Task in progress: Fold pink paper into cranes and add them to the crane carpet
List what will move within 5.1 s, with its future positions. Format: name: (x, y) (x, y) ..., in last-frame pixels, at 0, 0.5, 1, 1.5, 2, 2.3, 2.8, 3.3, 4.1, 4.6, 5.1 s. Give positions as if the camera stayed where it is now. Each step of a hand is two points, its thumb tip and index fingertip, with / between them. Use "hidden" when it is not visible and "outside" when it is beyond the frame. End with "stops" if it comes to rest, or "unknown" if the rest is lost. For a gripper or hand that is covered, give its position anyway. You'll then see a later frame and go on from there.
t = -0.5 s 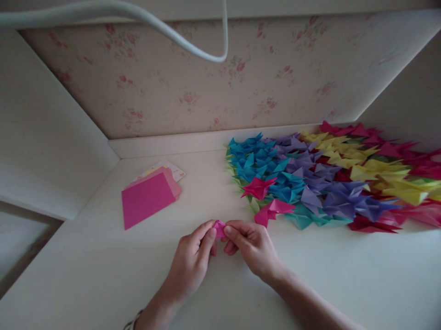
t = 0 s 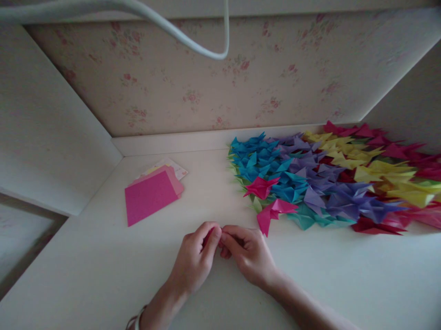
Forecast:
pink origami crane: (215, 237) (220, 238) (219, 230) (222, 229) (220, 229) (224, 236) (229, 223) (227, 224) (225, 228) (222, 224) (220, 226)
left hand: (221, 230)/(224, 237) (221, 230)/(224, 234) (225, 232)/(228, 229) (217, 231)/(217, 213) (211, 222)/(216, 218) (219, 230)/(217, 226) (223, 231)/(224, 229) (219, 229)/(225, 228) (214, 227)/(220, 229) (206, 224)/(210, 222) (203, 219)/(205, 220)
right hand: (221, 231)/(217, 247) (221, 229)/(218, 244) (225, 226)/(221, 236) (223, 230)/(223, 219) (228, 225)/(223, 225) (230, 225)/(225, 224) (230, 227)/(230, 212) (238, 221)/(225, 216) (238, 222)/(233, 224) (245, 217)/(240, 219) (243, 218)/(238, 221)

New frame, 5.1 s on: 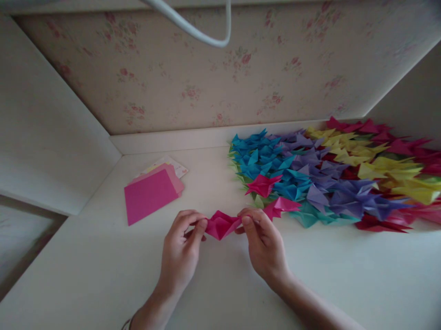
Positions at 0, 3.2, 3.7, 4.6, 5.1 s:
pink paper sheet: (150, 196) (150, 196) (152, 192) (208, 236) (219, 234)
left hand: (205, 218)/(206, 219) (178, 205)/(180, 199) (147, 212)/(155, 199) (156, 226)/(158, 217) (173, 230)/(175, 218)
right hand: (245, 217)/(239, 220) (347, 138)/(334, 143) unknown

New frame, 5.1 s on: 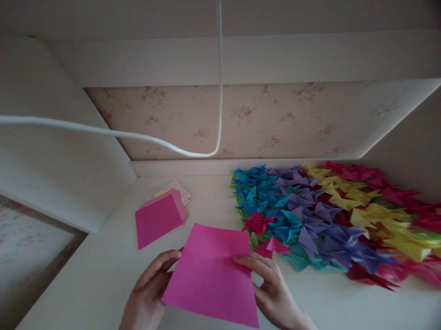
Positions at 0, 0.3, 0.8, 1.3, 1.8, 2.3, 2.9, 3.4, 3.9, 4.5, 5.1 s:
pink paper sheet: (214, 273) (215, 258) (210, 262) (209, 270) (211, 281) (210, 281) (211, 283) (214, 287) (214, 282) (223, 273) (227, 277)
left hand: (178, 267)/(180, 253) (195, 279)/(189, 268) (199, 261)/(200, 247) (206, 265)/(211, 251) (211, 265)/(216, 252) (205, 260)/(212, 249) (204, 262)/(211, 251) (210, 266)/(214, 250) (207, 263)/(211, 249) (212, 257)/(214, 240) (217, 261)/(220, 243)
right hand: (239, 279)/(233, 262) (235, 282)/(231, 268) (232, 250)/(234, 238) (227, 249)/(222, 243) (227, 248)/(221, 245) (226, 250)/(224, 246) (230, 251)/(228, 251) (233, 252)/(230, 252) (231, 245)/(227, 250) (227, 247)/(225, 243) (241, 241)/(236, 246)

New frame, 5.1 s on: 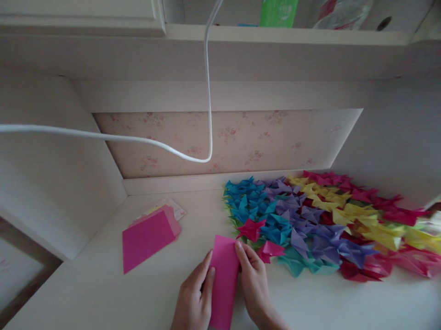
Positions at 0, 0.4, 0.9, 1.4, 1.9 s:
right hand: (236, 244)/(232, 253) (239, 245)/(235, 256) (232, 250)/(232, 267) (240, 248)/(237, 261) (232, 252)/(234, 272)

